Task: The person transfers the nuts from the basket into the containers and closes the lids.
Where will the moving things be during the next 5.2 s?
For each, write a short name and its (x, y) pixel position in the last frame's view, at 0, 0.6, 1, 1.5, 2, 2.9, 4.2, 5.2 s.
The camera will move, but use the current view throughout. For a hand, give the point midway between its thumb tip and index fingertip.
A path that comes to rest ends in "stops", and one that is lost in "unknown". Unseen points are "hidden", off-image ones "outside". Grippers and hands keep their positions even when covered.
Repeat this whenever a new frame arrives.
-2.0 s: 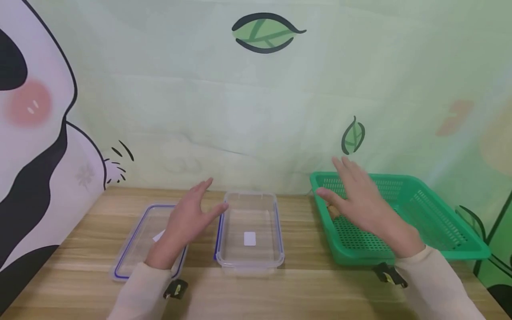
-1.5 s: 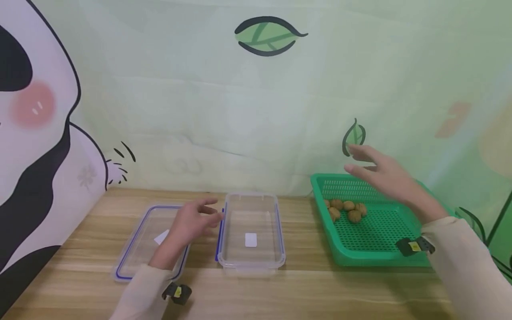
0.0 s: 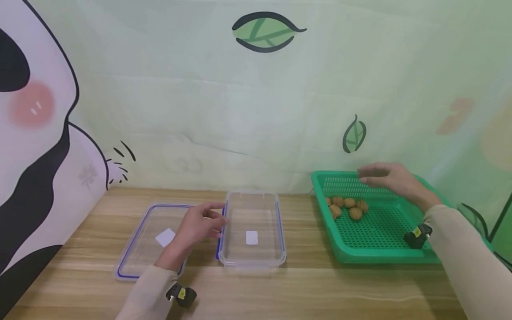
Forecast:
brown walnut: (362, 206) (362, 206) (362, 206) (363, 206) (362, 206) (356, 175) (285, 194) (241, 236)
right hand: (348, 174) (349, 185) (350, 192) (349, 197) (348, 200) (343, 170) (283, 191) (238, 228)

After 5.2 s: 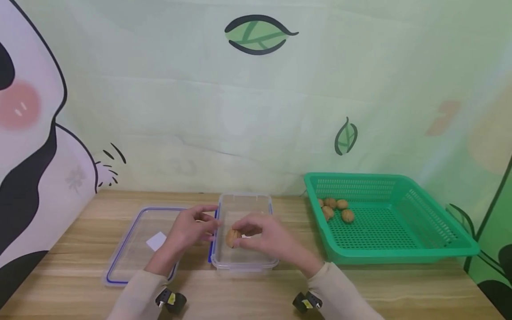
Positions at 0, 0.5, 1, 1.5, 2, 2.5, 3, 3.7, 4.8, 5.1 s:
brown walnut: (234, 238) (231, 250) (229, 255) (227, 260) stops
right hand: (231, 231) (226, 241) (227, 247) (228, 251) (231, 239) (247, 214) (280, 192) (315, 171) (329, 184) (331, 191)

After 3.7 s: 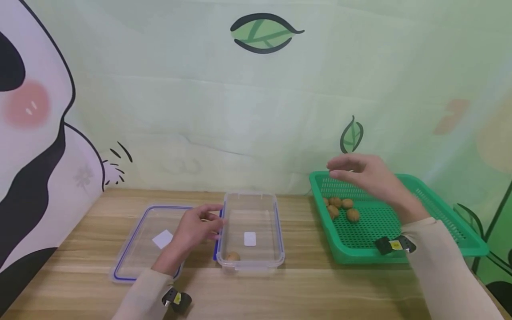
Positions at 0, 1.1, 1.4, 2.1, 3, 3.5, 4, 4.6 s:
brown walnut: (353, 215) (353, 215) (353, 215) (353, 215) (352, 217) (349, 207) (340, 181) (325, 178)
right hand: (320, 170) (334, 183) (336, 190) (338, 203) (338, 210) (335, 200) (329, 176) (316, 174)

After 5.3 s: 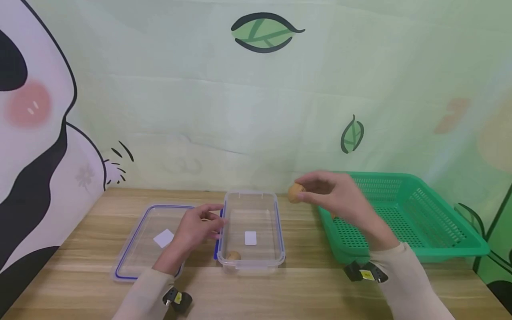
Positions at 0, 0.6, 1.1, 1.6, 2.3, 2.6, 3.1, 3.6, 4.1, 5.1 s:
brown walnut: (296, 193) (264, 218) (254, 232) (250, 247) (255, 255) (261, 255) (270, 256) stops
right hand: (289, 188) (261, 209) (251, 224) (245, 239) (246, 242) (247, 240) (257, 219) (283, 193) (311, 171) (327, 173)

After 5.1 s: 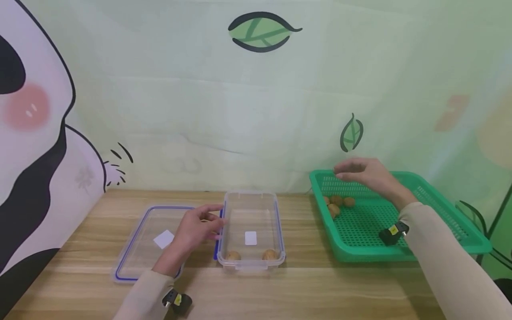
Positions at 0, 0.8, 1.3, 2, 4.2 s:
brown walnut: (349, 202) (349, 202) (349, 202) (349, 203) (321, 166)
right hand: (326, 172) (333, 184) (335, 190) (337, 197) (314, 165)

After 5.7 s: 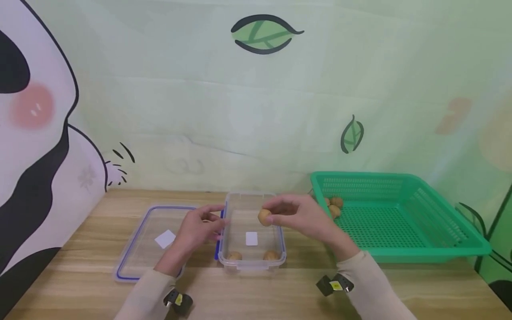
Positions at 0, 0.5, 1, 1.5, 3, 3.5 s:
brown walnut: (265, 216) (257, 232) (252, 244) (250, 253) stops
right hand: (261, 210) (253, 225) (247, 236) (245, 245) (277, 198) unknown

